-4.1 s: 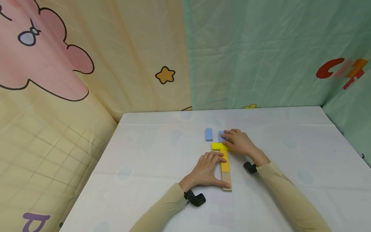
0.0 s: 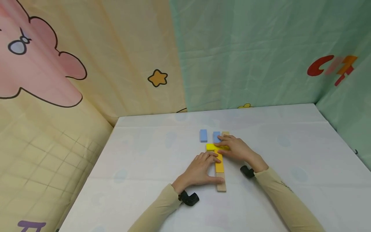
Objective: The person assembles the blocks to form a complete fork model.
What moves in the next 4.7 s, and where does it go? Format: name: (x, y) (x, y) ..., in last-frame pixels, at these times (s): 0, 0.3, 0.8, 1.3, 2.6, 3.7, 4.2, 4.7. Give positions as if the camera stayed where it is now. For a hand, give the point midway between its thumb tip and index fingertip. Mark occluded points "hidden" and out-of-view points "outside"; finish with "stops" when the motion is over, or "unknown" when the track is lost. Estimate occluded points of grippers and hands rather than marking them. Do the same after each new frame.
left hand: (221, 172) (216, 159) (201, 133) (202, 132) (205, 134) stops

